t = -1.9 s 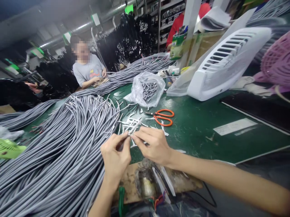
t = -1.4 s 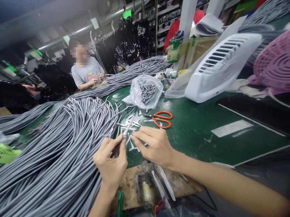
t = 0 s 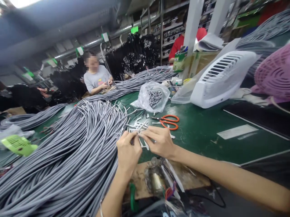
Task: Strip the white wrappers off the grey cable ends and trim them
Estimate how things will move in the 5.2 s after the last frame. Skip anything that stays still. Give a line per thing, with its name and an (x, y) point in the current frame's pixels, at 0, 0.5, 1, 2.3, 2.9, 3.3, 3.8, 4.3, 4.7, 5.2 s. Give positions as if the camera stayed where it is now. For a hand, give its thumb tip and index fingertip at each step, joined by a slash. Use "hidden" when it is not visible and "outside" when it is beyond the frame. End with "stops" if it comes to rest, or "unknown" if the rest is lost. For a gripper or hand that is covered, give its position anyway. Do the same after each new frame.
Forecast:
grey cable: (137, 133) (132, 128) (134, 130) (136, 130) (135, 129) (136, 130) (137, 131) (136, 133) (128, 130) (133, 129)
left hand: (133, 133)/(137, 132) (132, 129)/(132, 130) (134, 132)/(135, 131) (135, 132)/(135, 131) (133, 131)/(134, 130) (134, 132)/(136, 130) (137, 132)/(137, 132) (135, 133)/(137, 131) (130, 131)/(131, 131) (133, 129)/(132, 131)
right hand: (140, 136)/(138, 141) (138, 128)/(135, 131) (137, 128)/(138, 135) (140, 130)/(140, 135) (142, 128)/(140, 131) (141, 129)/(140, 132) (141, 130)/(140, 136) (141, 132)/(139, 136) (140, 151)/(137, 154) (140, 128)/(137, 131)

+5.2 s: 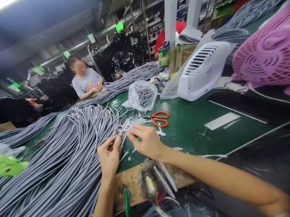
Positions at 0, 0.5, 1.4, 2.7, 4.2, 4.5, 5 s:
right hand: (127, 134)/(126, 137) (126, 144)/(126, 148) (128, 139)/(128, 142) (125, 136)/(124, 139) (127, 133)/(126, 134) (125, 142)/(124, 146) (125, 136)/(123, 135)

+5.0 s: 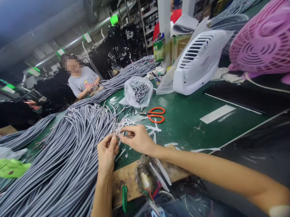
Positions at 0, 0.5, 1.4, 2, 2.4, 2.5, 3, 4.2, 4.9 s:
grey cable: (116, 134) (121, 135) (117, 134) (118, 137) (120, 138) (120, 136) (122, 133) (121, 135) (123, 133)
left hand: (119, 135)/(118, 137) (123, 137)/(123, 142) (119, 137)/(120, 136) (119, 138)/(120, 138) (121, 138)/(122, 144) (121, 138)/(122, 141) (121, 136)/(122, 133) (119, 137)/(120, 136) (121, 136)/(122, 136)
right hand: (119, 136)/(117, 135) (122, 124)/(123, 127) (129, 115)/(132, 115) (122, 130)/(125, 134) (122, 132)/(126, 141) (121, 132)/(124, 140) (120, 130)/(125, 137) (124, 126)/(128, 135) (124, 125)/(128, 133)

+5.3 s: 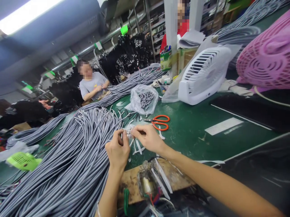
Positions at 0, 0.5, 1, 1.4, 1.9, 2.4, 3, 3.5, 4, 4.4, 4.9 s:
grey cable: (127, 131) (115, 141) (116, 140) (119, 140) (122, 141) (122, 143) (123, 142) (125, 153) (125, 139) (119, 139) (114, 139)
thin metal pick: hidden hidden (130, 136) hidden hidden hidden hidden hidden hidden (135, 166) (139, 182)
left hand: (124, 132)/(125, 134) (104, 132)/(104, 136) (110, 132)/(113, 137) (120, 143)/(121, 143) (121, 143)/(120, 143) (122, 143)/(122, 146) (124, 144)/(122, 141) (128, 148)/(126, 155) (128, 144)/(121, 138) (120, 139)/(120, 143) (114, 138)/(114, 137)
right hand: (128, 131)/(133, 141) (137, 128)/(140, 126) (120, 129)/(124, 137) (134, 120)/(136, 124) (125, 136)/(129, 139) (126, 138)/(130, 142) (123, 135)/(128, 143) (141, 106)/(146, 115) (121, 140)/(125, 130) (125, 151)/(119, 149) (127, 159)/(123, 160)

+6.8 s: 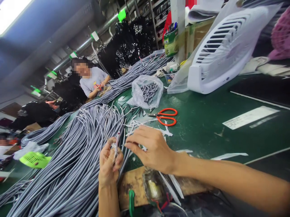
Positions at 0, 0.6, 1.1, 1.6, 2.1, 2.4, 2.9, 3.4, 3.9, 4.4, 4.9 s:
grey cable: (116, 146) (120, 149) (122, 145) (126, 142) (129, 147) (132, 147) (127, 143) (127, 139) (121, 137) (122, 138) (125, 137)
left hand: (115, 152)/(116, 142) (119, 152)/(120, 142) (119, 147)/(117, 141) (124, 145)/(117, 143) (125, 150)/(118, 146) (129, 149)/(121, 145) (126, 147)/(126, 143) (129, 146)/(124, 137) (123, 141)/(124, 138) (123, 143)/(124, 141) (126, 142)/(124, 139)
right hand: (125, 142)/(127, 143) (124, 146)/(125, 151) (126, 134)/(131, 139) (122, 149)/(124, 136) (127, 142)/(122, 133) (129, 149)/(124, 139) (129, 138)/(124, 129) (126, 142)/(122, 130) (129, 137)/(127, 124) (130, 137)/(128, 128) (125, 137)/(127, 124)

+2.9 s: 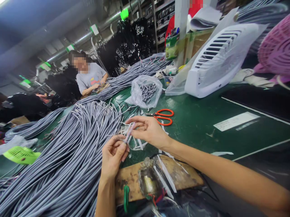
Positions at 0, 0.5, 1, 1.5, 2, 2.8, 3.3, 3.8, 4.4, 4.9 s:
grey cable: (127, 139) (126, 135) (120, 133) (122, 134) (124, 133) (123, 135) (115, 141) (117, 138) (126, 154) (125, 167)
thin metal pick: hidden hidden hidden hidden hidden (136, 147) (134, 151) (135, 140) (133, 141) (137, 156)
white wrapper strip: hidden hidden hidden hidden hidden (117, 135) (110, 138) (106, 139) (109, 138) (111, 125)
left hand: (125, 142)/(125, 139) (128, 141)/(123, 133) (122, 137)/(123, 134) (122, 138)/(123, 137) (125, 137)/(123, 135) (124, 135)/(121, 136) (105, 129)/(108, 138) (106, 131)/(105, 138) (103, 136)/(100, 134) (115, 126)/(114, 123)
right hand: (129, 133)/(124, 125) (126, 138)/(122, 126) (129, 133)/(127, 120) (129, 133)/(128, 124) (125, 133)/(127, 120) (126, 137)/(122, 139) (125, 141)/(124, 149) (125, 130)/(121, 121) (126, 138)/(123, 141) (128, 150)/(133, 155)

